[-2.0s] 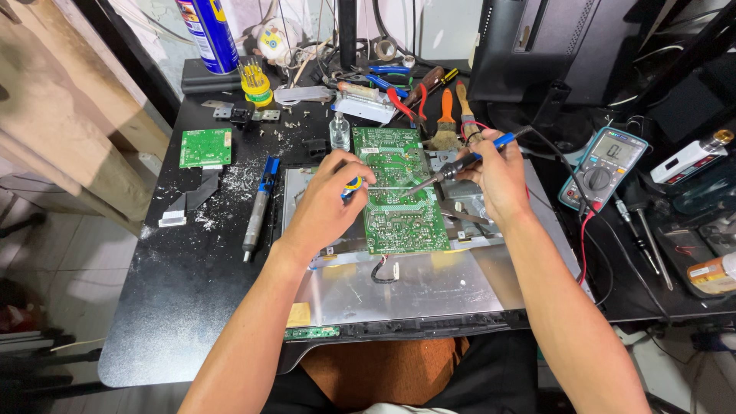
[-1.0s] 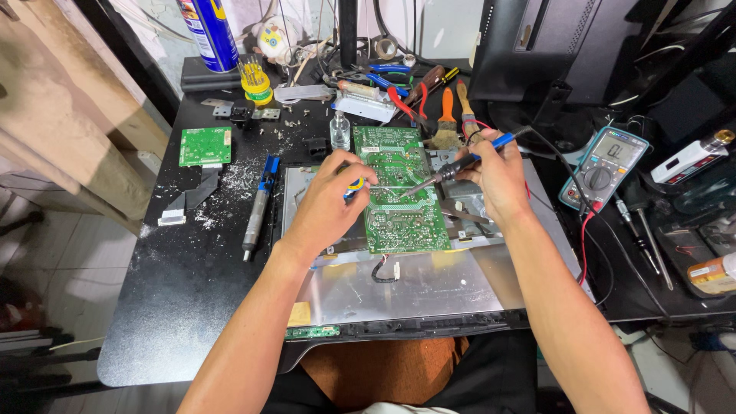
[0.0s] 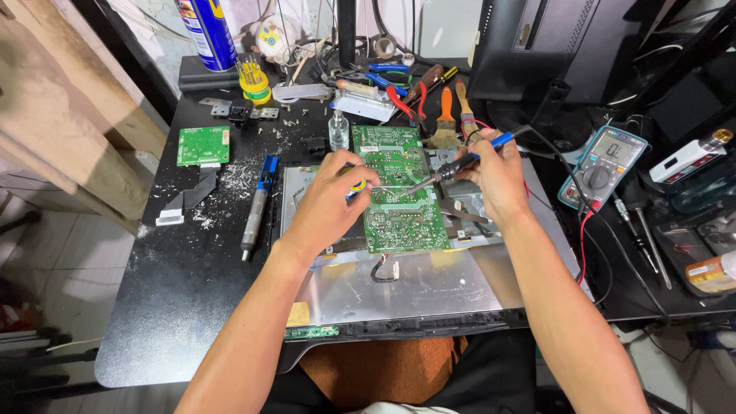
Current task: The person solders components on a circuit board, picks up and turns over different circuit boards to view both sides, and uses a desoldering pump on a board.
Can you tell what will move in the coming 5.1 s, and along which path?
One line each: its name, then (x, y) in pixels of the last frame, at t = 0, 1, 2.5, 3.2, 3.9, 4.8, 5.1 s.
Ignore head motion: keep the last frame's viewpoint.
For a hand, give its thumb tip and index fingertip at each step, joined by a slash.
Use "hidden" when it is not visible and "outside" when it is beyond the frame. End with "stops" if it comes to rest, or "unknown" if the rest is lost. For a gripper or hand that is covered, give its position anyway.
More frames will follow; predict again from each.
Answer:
blue-handled soldering iron: (469, 160) (468, 160) (469, 156) (474, 142) (481, 142) stops
blue and yellow solder spool: (357, 186) (350, 179) (337, 174) (338, 183) (340, 192) hidden hidden
left hand: (369, 193)/(374, 183) (361, 181)/(367, 170) (352, 171)/(351, 157) (324, 187)/(321, 159) (360, 177)/(344, 167) (381, 210)/(367, 168) (373, 197)/(370, 174)
right hand: (475, 144)/(483, 135) (476, 144)/(483, 135) (481, 134)/(487, 130) (487, 133)/(497, 128) (494, 130)/(489, 129) (501, 125)/(507, 122) (500, 124)/(505, 122)

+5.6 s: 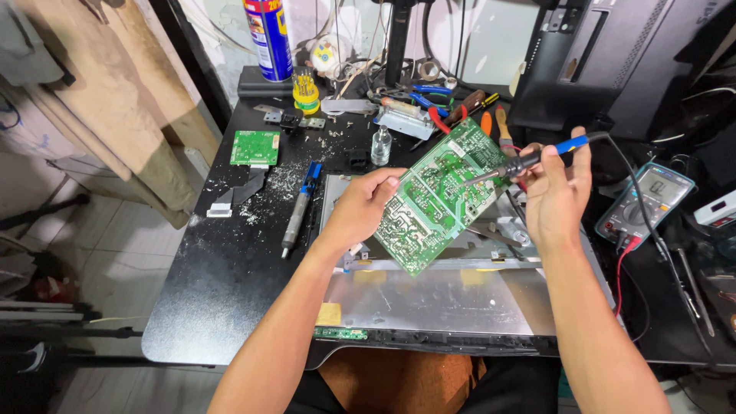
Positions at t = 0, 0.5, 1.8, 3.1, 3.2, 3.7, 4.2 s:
large green circuit board: (439, 195) (438, 199) (434, 185) (417, 159) stops
blue-handled soldering iron: (534, 159) (523, 164) (516, 164) (505, 162) (504, 161) (501, 160) (508, 159)
left hand: (398, 180)/(408, 173) (401, 178)/(408, 178) (388, 170)/(396, 170) (371, 162)/(382, 160) stops
right hand: (552, 149)/(579, 124) (536, 155)/(565, 123) (525, 162)/(557, 142) (505, 168)/(544, 156) (503, 168)/(543, 156) (499, 166)/(541, 157) (511, 162)/(548, 154)

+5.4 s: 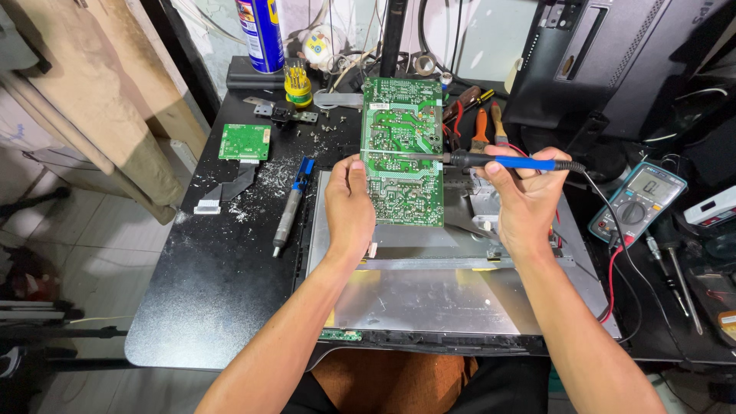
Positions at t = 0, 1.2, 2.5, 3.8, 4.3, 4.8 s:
large green circuit board: (403, 153) (404, 143) (420, 160) (382, 116) stops
blue-handled soldering iron: (493, 161) (501, 158) (520, 166) (492, 169) stops
left hand: (356, 163)/(369, 160) (355, 157)/(367, 152) (377, 162)/(383, 156) (385, 169)/(365, 148) stops
right hand: (490, 165)/(533, 157) (513, 158)/(541, 152) (517, 161)/(537, 157) (489, 174)/(491, 159) (486, 177)/(487, 162) (483, 182)/(486, 168)

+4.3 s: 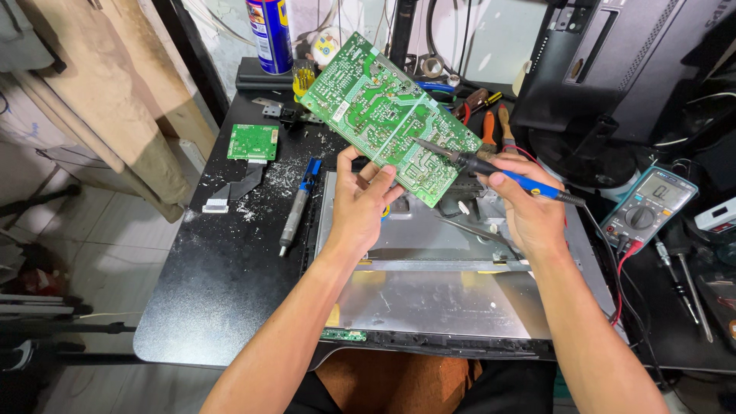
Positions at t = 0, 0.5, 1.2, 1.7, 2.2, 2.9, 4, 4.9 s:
large green circuit board: (391, 118) (392, 121) (392, 120) (397, 119) (408, 126) (415, 136) (420, 144) (418, 132)
blue-handled soldering iron: (498, 173) (499, 175) (500, 174) (506, 174) (509, 177) stops
left hand: (390, 168)/(372, 149) (389, 167)/(372, 150) (388, 168)/(372, 149) (383, 165)/(372, 142) (381, 166)/(374, 141) (381, 165)/(378, 138) (377, 163)/(379, 136) (376, 160)/(373, 131)
right hand: (495, 180)/(496, 165) (492, 185)/(495, 171) (494, 182)/(498, 168) (505, 181)/(504, 166) (509, 184)/(507, 170) (511, 184)/(509, 169) (511, 191)/(504, 174) (508, 184)/(506, 169)

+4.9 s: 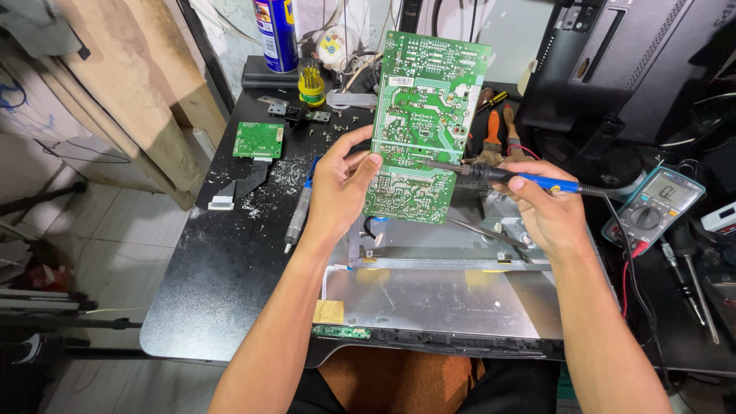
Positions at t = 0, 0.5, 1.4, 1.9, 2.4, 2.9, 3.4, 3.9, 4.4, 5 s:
large green circuit board: (423, 129) (427, 133) (430, 148) (429, 151) (433, 159) (440, 190) stops
blue-handled soldering iron: (515, 177) (514, 180) (514, 186) (514, 186) (544, 157) (549, 154) (543, 157) (540, 163) (532, 171) (517, 180)
blue and yellow solder spool: (381, 207) (381, 207) (381, 207) (381, 207) (381, 207) (381, 207) (381, 207) (381, 207) (385, 205) (371, 179)
left hand: (381, 157)/(378, 128) (381, 157)/(380, 128) (381, 158)/(385, 135) (381, 161)/(386, 137) (398, 178)/(395, 156) (410, 198)/(407, 182) (401, 188)/(389, 179) (365, 175)/(370, 165) (381, 225)/(386, 193) (381, 186)/(388, 170)
right hand: (512, 182)/(510, 167) (513, 185)/(511, 170) (512, 195)/(507, 179) (512, 195)/(506, 178) (548, 160)/(551, 151) (554, 157)/(561, 156) (554, 157)/(552, 153) (561, 149)/(549, 159) (542, 160)/(536, 161) (526, 168)/(524, 169)

